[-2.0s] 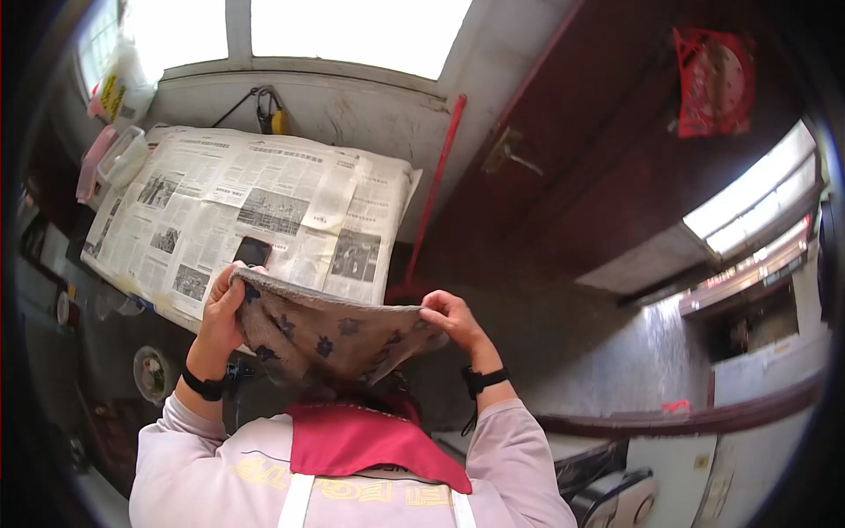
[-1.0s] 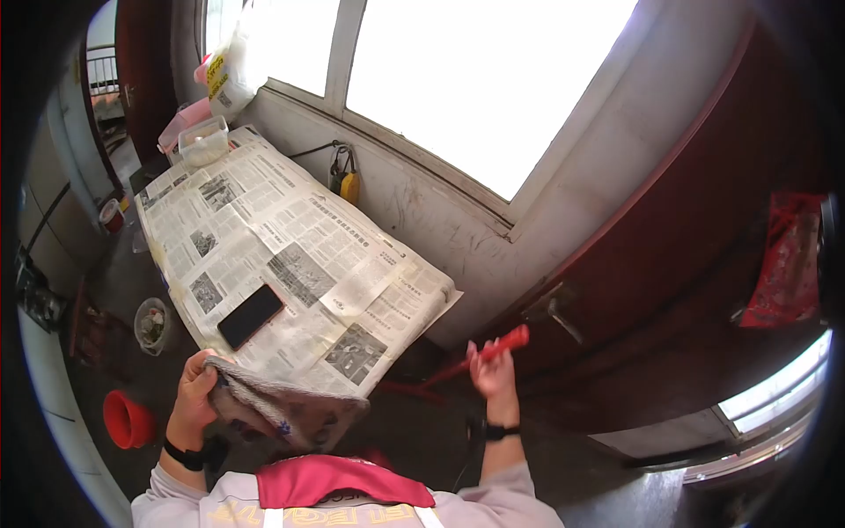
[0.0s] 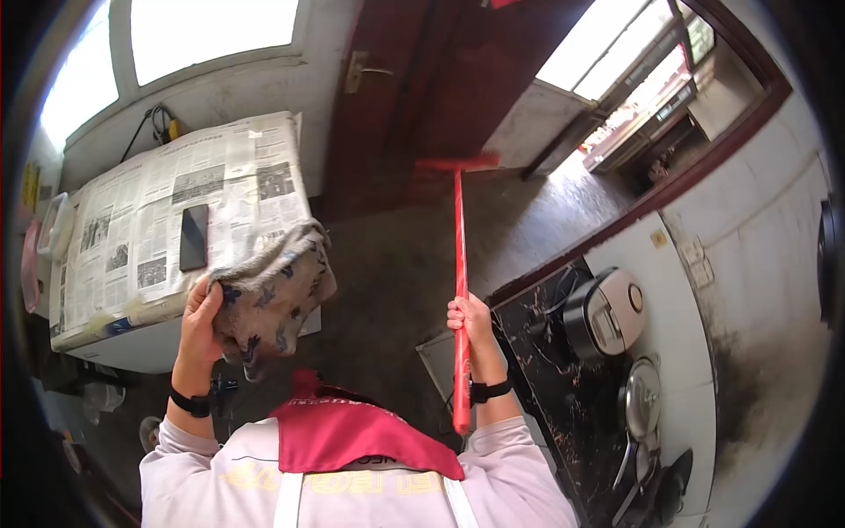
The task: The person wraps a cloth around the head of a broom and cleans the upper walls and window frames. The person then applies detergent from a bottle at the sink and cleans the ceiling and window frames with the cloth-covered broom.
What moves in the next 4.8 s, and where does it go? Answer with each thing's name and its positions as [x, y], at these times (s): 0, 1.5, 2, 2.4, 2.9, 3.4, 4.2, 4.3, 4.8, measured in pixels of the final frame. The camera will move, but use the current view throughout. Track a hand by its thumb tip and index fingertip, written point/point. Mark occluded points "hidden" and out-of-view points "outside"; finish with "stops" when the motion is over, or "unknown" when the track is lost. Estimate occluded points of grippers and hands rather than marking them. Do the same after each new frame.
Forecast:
grey-brown floral cloth: [271, 297] [149, 377] [130, 292] [128, 297] [149, 320] [250, 495] [146, 413] [178, 479] [174, 418]
red broom: [461, 257] [541, 249] [471, 278] [459, 309] [338, 358] [309, 357] [302, 362] [295, 361] [281, 342]
left hand: [218, 287]/[229, 272] [75, 284]/[102, 253] [63, 156]/[94, 162] unknown
right hand: [457, 297]/[458, 297] [501, 317]/[491, 318] [454, 339]/[452, 349] [447, 419]/[437, 425] [404, 441]/[415, 442] [381, 440]/[390, 437] [362, 439]/[370, 429] [351, 438]/[359, 427] [335, 432]/[337, 424]

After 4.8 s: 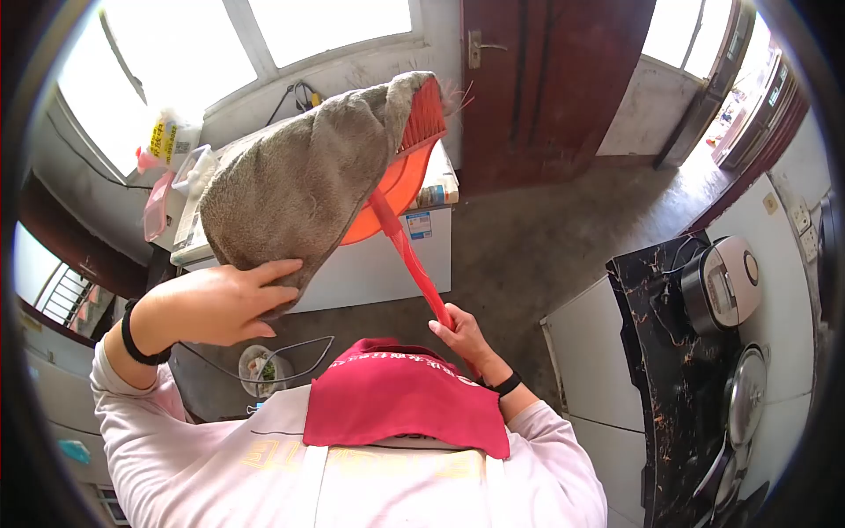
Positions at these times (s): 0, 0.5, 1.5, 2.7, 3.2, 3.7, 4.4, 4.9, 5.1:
grey-brown floral cloth: [297, 185] [306, 150] [400, 118] hidden hidden hidden hidden hidden hidden
red broom: [407, 257] [387, 265] [450, 288] [324, 96] [306, 92] [290, 89] outside hidden hidden
left hand: [268, 333]/[286, 296] [333, 59]/[324, 62] [479, 284]/[527, 257] outside/[265, 5] unknown
right hand: [434, 321]/[439, 317] [430, 321]/[439, 309] [442, 302]/[452, 290] [386, 313]/[386, 303] unknown

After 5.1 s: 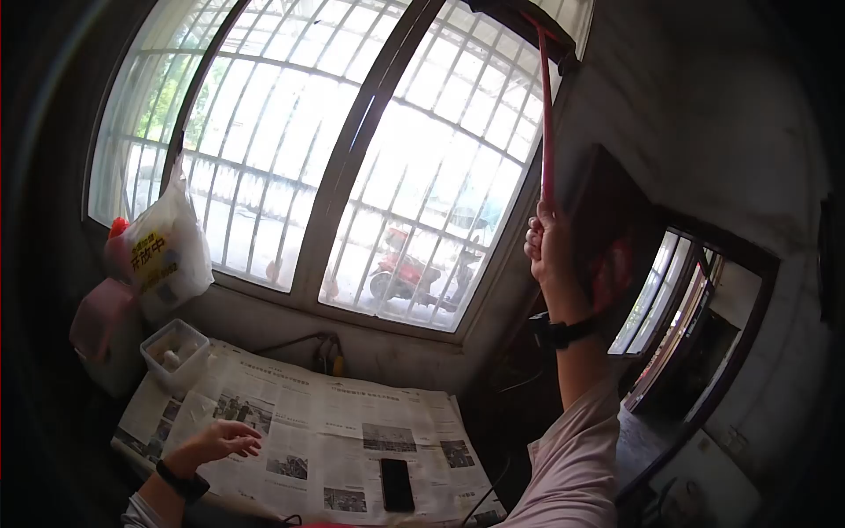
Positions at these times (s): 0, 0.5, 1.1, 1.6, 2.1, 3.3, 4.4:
grey-brown floral cloth: [535, 16] [552, 29] [597, 63] [584, 27] [568, 56] [545, 43] [601, 70]
red broom: [548, 119] [574, 85] [595, 99] [585, 69] [582, 139] [588, 137] [598, 141]
left hand: [252, 441]/[258, 439] [240, 430]/[246, 431] [277, 493]/[275, 490] [269, 502]/[260, 491] [269, 501]/[258, 488] [271, 497]/[257, 486] [265, 494]/[254, 484]
right hand: [543, 201]/[539, 202] [594, 132]/[593, 136] [599, 133]/[599, 125] [585, 100]/[583, 102] [586, 205]/[587, 193] [604, 210]/[607, 194] [590, 191]/[590, 189]

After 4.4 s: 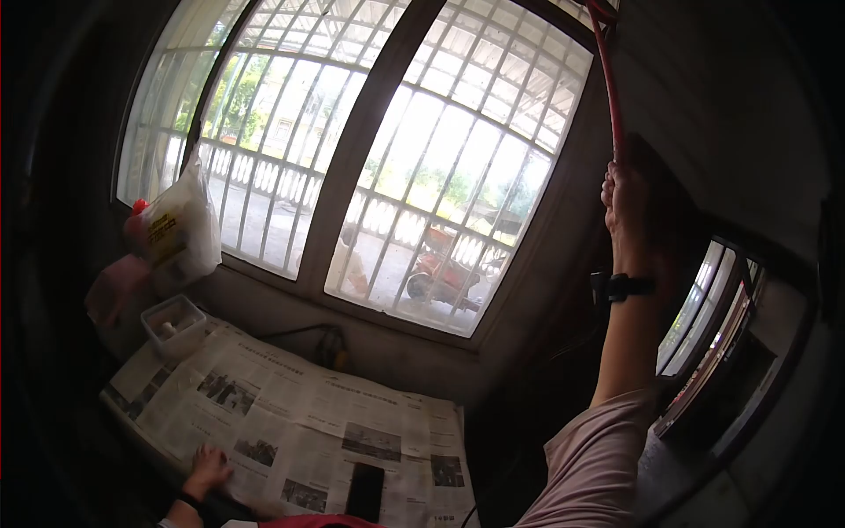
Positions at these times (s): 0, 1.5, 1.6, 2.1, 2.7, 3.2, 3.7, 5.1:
grey-brown floral cloth: [601, 11] [567, 51] [567, 55] [509, 83] [549, 80] [572, 78] [498, 81] [455, 53]
red broom: [613, 99] [529, 179] [531, 181] [493, 242] [514, 219] [535, 197] [495, 244] [407, 217]
left hand: [230, 472]/[222, 460] [231, 473]/[221, 461] [231, 473]/[221, 461] [231, 472]/[221, 461] [231, 472]/[221, 460] [231, 473]/[220, 460] [232, 472]/[222, 461] [346, 399]/[362, 415]
right hand: [608, 163]/[609, 161] [488, 310]/[500, 295] [486, 319]/[499, 304] [428, 417]/[442, 403] [458, 382]/[473, 368] [501, 325]/[506, 315] [441, 440]/[459, 422] [362, 332]/[360, 322]

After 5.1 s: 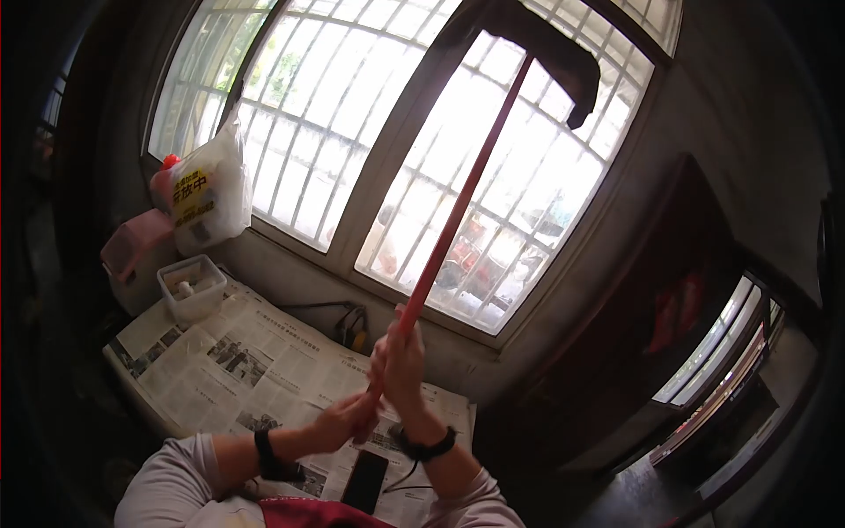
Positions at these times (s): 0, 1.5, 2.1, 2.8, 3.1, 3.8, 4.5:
grey-brown floral cloth: [535, 37] [540, 156] [631, 139] [523, 182] [547, 175] [614, 161] [463, 173]
red broom: [462, 205] [422, 269] [491, 238] [400, 295] [426, 283] [474, 239] [364, 288]
left hand: [368, 391]/[382, 410] [277, 475]/[276, 477] [414, 362]/[406, 373] [242, 490]/[240, 487] [286, 468]/[286, 465] [337, 411]/[328, 416] [241, 502]/[237, 506]
right hand: [398, 322]/[396, 311] [377, 308]/[374, 314] [516, 180]/[509, 187] [338, 347]/[335, 353] [392, 308]/[385, 318] [456, 236]/[451, 247] [295, 358]/[301, 362]

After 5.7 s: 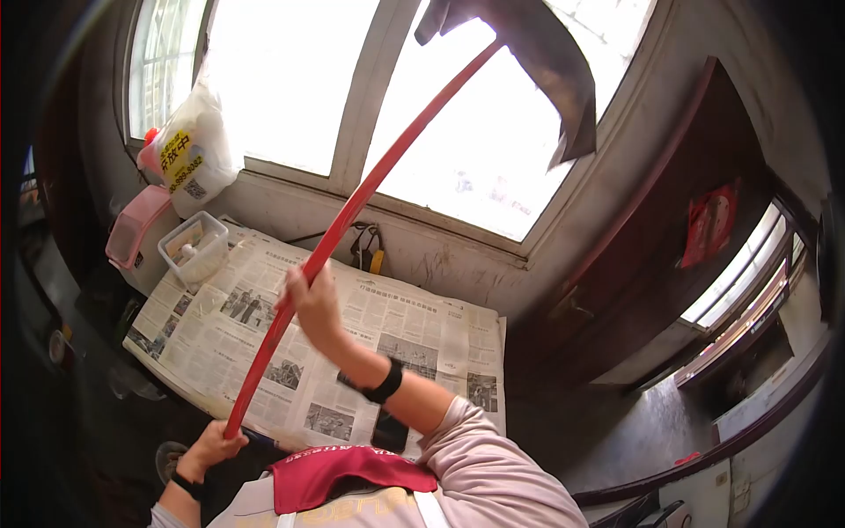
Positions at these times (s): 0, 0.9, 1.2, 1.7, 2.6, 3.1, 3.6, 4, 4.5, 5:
grey-brown floral cloth: [541, 55] [557, 83] [613, 86] [573, 85] [367, 198] [280, 257] [280, 302] [299, 279] [288, 289] [281, 226]
red broom: [359, 198] [402, 197] [456, 151] [390, 196] [277, 314] [216, 363] [201, 407] [217, 401] [223, 406] [233, 350]
left hand: [244, 439]/[239, 445] [299, 404]/[288, 411] [336, 350]/[323, 361] [249, 429]/[241, 431] [222, 489]/[214, 483] [197, 462]/[191, 475] [211, 496]/[209, 505] [223, 504]/[218, 516] [219, 495]/[214, 509] [215, 468]/[208, 481]
right hand: [291, 268]/[299, 271] [368, 221]/[369, 226] [435, 151]/[434, 149] [354, 221]/[345, 231] [225, 371]/[227, 380] [242, 372]/[236, 365] [341, 249]/[327, 261] [394, 177]/[387, 182] [358, 243]/[356, 248] [312, 441]/[303, 435]

